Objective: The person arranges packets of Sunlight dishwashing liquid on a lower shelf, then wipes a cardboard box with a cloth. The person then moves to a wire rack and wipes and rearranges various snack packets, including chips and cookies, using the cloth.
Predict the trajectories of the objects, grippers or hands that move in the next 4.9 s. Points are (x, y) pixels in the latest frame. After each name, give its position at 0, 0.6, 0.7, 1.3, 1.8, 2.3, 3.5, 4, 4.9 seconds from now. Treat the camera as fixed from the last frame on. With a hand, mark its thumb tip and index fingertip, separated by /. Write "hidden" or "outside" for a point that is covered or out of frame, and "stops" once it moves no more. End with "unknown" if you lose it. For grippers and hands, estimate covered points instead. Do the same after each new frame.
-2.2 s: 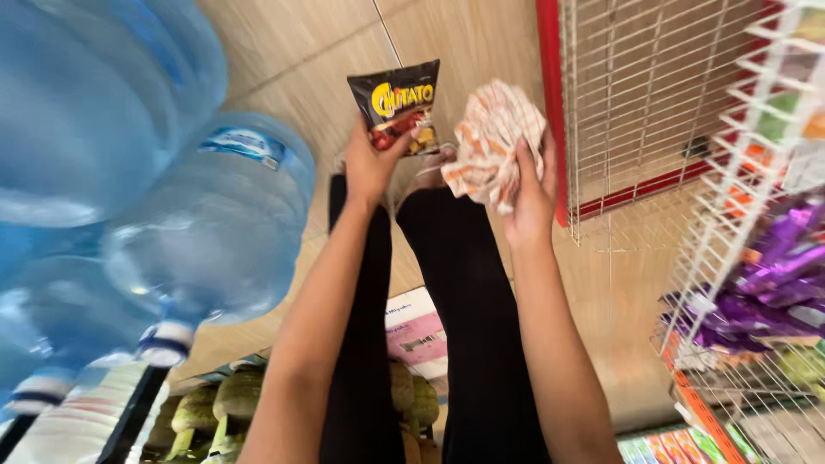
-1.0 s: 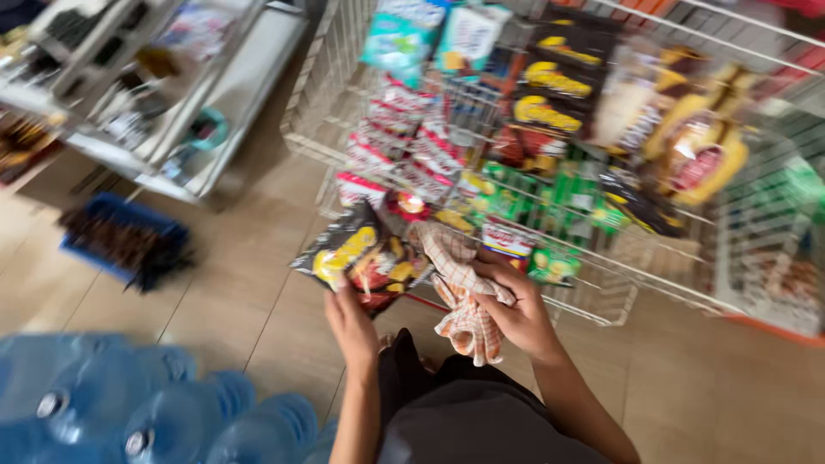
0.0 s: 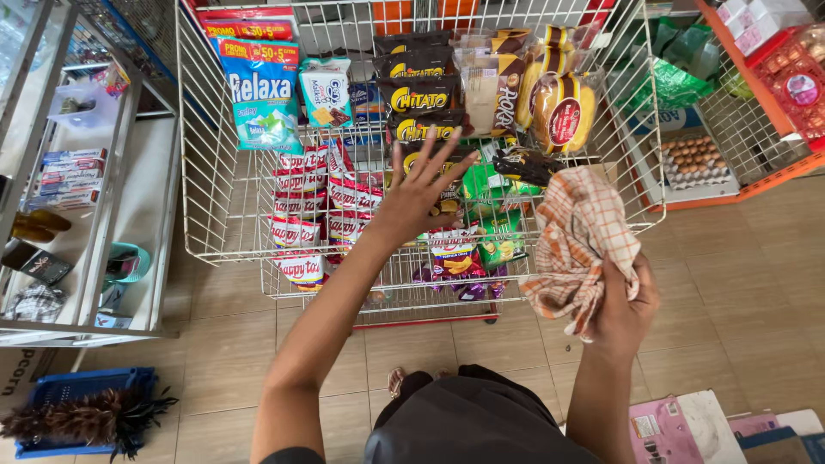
orange and white checked cloth: (580, 247) (627, 263) (630, 266) (620, 213) (544, 173) (638, 185) (538, 257) (534, 218) (578, 174)
black Chitato chip bag: (528, 165) (528, 165) (528, 165) (569, 205) (511, 227) (535, 218) (519, 229) (509, 261) (472, 253)
left hand: (455, 220)/(465, 156) (474, 206)/(487, 149) (486, 195)/(504, 152) (554, 194)/(553, 176) (503, 221)/(501, 218) (470, 217)/(472, 224) (499, 229)/(493, 212) (483, 252)/(488, 243) (479, 285)/(475, 252)
right hand: (611, 260)/(616, 242) (668, 275)/(669, 260) (676, 279)/(678, 264) (616, 256)/(636, 221) (529, 221)/(539, 191) (660, 204)/(670, 184) (540, 302)/(550, 275) (541, 251)/(543, 228) (474, 333)/(486, 225)

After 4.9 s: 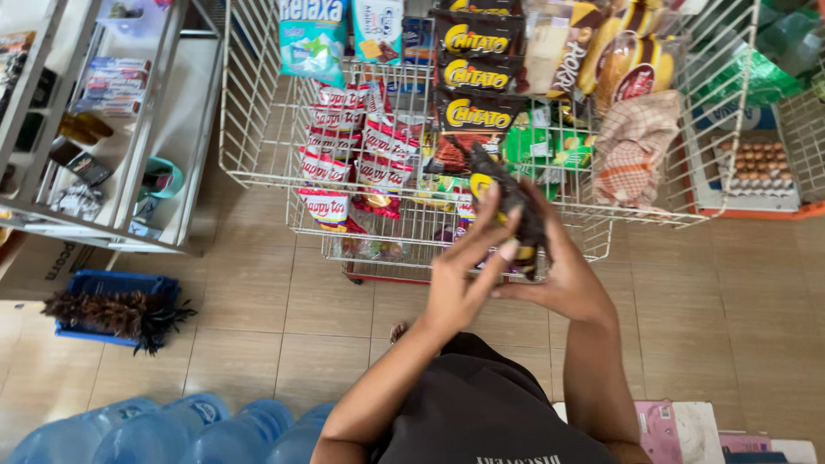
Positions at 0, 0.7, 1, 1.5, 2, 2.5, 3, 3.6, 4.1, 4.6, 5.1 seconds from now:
black Chitato chip bag: (508, 213) (496, 131) (471, 155) (480, 159) stops
red and white Happy Tos bag: hidden (474, 221) (474, 221) (474, 221) (455, 217) (386, 211) (392, 217) (386, 216) (379, 216) (385, 214) (393, 213)
left hand: (510, 244)/(512, 210) (419, 171)/(408, 140) (423, 174)/(414, 146) (342, 237)/(343, 214) (316, 256)/(309, 233) (345, 226)/(335, 192) (346, 225)/(344, 194) (337, 223)/(342, 181) (341, 227)/(334, 196) (368, 251)/(347, 216) (460, 320)/(446, 284)
right hand: (494, 293)/(528, 185) (499, 145)/(527, 115) (469, 158)/(510, 122) (490, 256)/(497, 245) (451, 223)/(467, 214) (391, 204)/(404, 201) (407, 206)/(410, 209) (379, 211)/(394, 211) (379, 213)/(400, 202) (393, 228)/(412, 203) (530, 292)/(534, 282)

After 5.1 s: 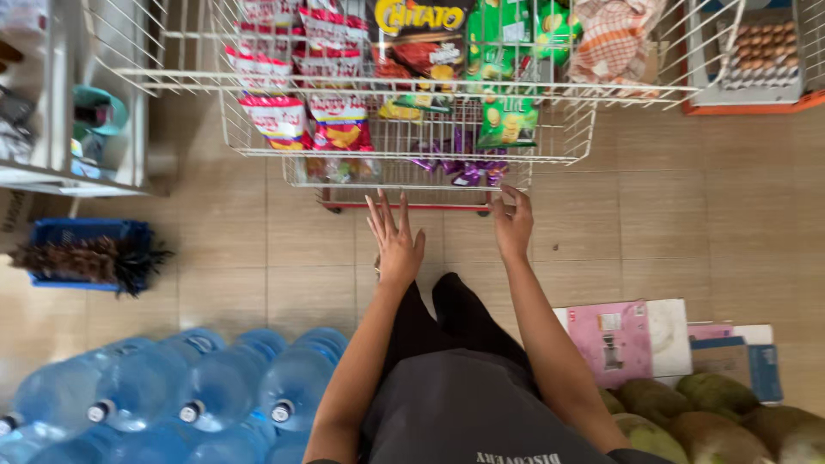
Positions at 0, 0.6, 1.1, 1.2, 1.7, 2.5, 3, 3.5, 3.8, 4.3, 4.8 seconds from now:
bunch of purple snack packets: (462, 162) (462, 162) (458, 167) (459, 164) (457, 161) (475, 163) (481, 156) (482, 152) (484, 194) (449, 221) outside
left hand: (422, 233)/(403, 194) (452, 253)/(443, 222) (438, 175)/(421, 152) (435, 164)/(416, 144) (436, 159)/(409, 144) (471, 159)/(448, 145) (471, 159)/(463, 152) (471, 160)/(463, 144) (467, 193)/(458, 188) (427, 244)/(410, 235) (188, 51)/(153, 35)
right hand: (497, 199)/(502, 188) (515, 224)/(519, 214) (482, 165)/(507, 141) (485, 152)/(501, 139) (468, 144)/(484, 136) (475, 167)/(493, 152) (485, 159)/(492, 154) (492, 157)/(497, 149) (488, 195)/(491, 186) (461, 242)/(461, 220) (265, 43)/outside

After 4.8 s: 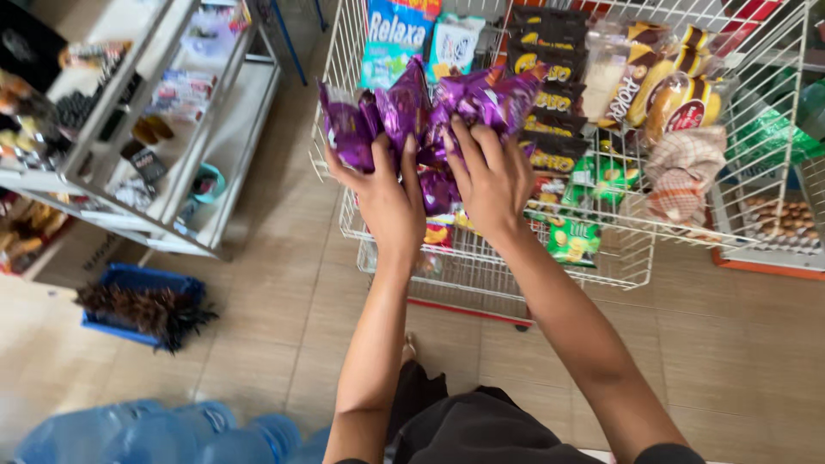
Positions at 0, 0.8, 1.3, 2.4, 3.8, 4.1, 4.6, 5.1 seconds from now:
orange and white checked cloth: (683, 174) (673, 154) (728, 164) (555, 149) (466, 182) (500, 166) (586, 187) (596, 100)
bunch of purple snack packets: (432, 122) (414, 122) stops
purple Pillows snack packet: hidden hidden hidden (466, 118) (433, 168) (443, 170) (417, 142) (436, 146)
left hand: (408, 150)/(387, 138) (514, 150)/(511, 101) (443, 145)/(433, 119) (442, 139)/(446, 139) (440, 198)/(424, 146) (444, 192)/(430, 161) (413, 163)/(397, 144) (437, 173)/(418, 139)
right hand: (452, 153)/(456, 125) (633, 139)/(668, 116) (741, 166)/(749, 142) (545, 164)/(560, 133) (455, 189)/(462, 158) (503, 167)/(504, 153) (611, 182)/(610, 183) (532, 159)/(560, 99)

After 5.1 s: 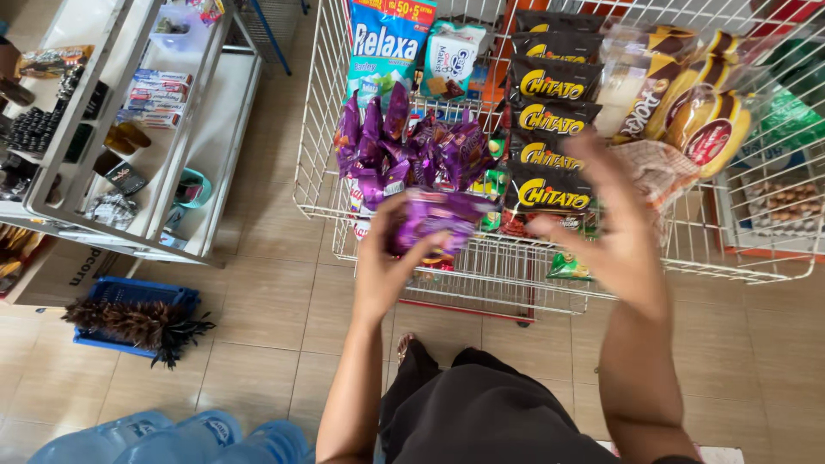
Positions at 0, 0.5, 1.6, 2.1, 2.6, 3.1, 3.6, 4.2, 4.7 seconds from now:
bunch of purple snack packets: (410, 152) (400, 147) (427, 174) (424, 183) stops
purple Pillows snack packet: (436, 223) (581, 129) (479, 116) (373, 42) (351, 92) (348, 90) (337, 78) stops
purple Pillows snack packet: hidden hidden hidden hidden hidden hidden (414, 125) (417, 102) (425, 134)
left hand: (436, 235)/(414, 193) (490, 162)/(474, 100) (405, 130)/(385, 85) (385, 148)/(371, 123) (362, 166)/(359, 156) (363, 164)/(361, 156) (361, 161)/(353, 144) (378, 124)/(375, 101) (420, 155)/(399, 112)
right hand: (546, 219)/(579, 154) (596, 157)/(625, 131) (542, 153)/(567, 128) (438, 76)/(452, 39) (380, 99)/(391, 68) (373, 95)/(373, 60) (444, 102)/(403, 108) (447, 124)/(417, 103) (453, 118)/(464, 65)

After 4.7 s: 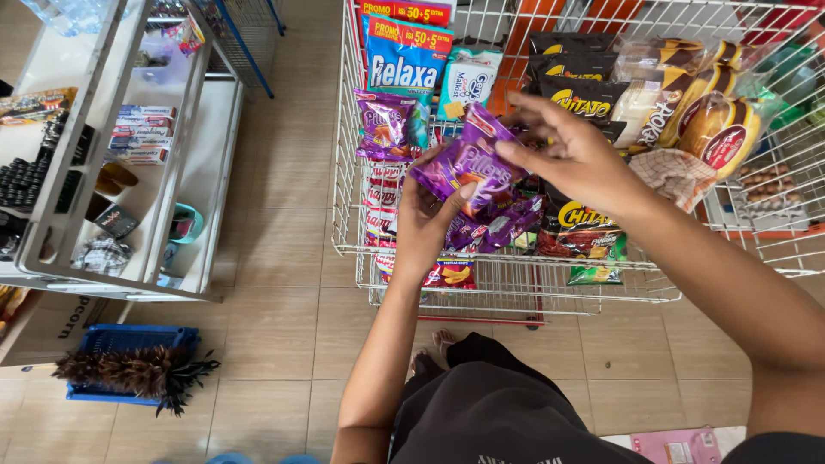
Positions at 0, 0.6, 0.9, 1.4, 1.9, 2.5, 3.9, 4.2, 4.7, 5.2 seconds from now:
purple Pillows snack packet: (469, 168) (463, 184) (445, 136) (379, 156) (371, 157) (380, 155) stops
purple Pillows snack packet: hidden hidden hidden hidden hidden (474, 159) (474, 202) (471, 172) (339, 185) (299, 208)
purple Pillows snack packet: hidden hidden (425, 218) (425, 218) (425, 218) (425, 218) (425, 218) (425, 218) (425, 218) (426, 150)
left hand: (469, 190)/(440, 148) (403, 188)/(417, 200) (371, 187)/(372, 164) (398, 198)/(392, 196) (402, 198)/(395, 199) (401, 195)/(396, 196) (462, 212)/(451, 183) (450, 210)/(421, 161) (344, 199)/(303, 172) (304, 221)/(261, 198)
right hand: (505, 154)/(508, 99) (486, 152)/(485, 153) (467, 110)/(473, 103) (376, 133)/(382, 123) (370, 132)/(373, 115) (497, 172)/(460, 154) (503, 200)/(493, 167) (505, 175)/(495, 160) (443, 194)/(436, 158) (441, 172)/(412, 115)

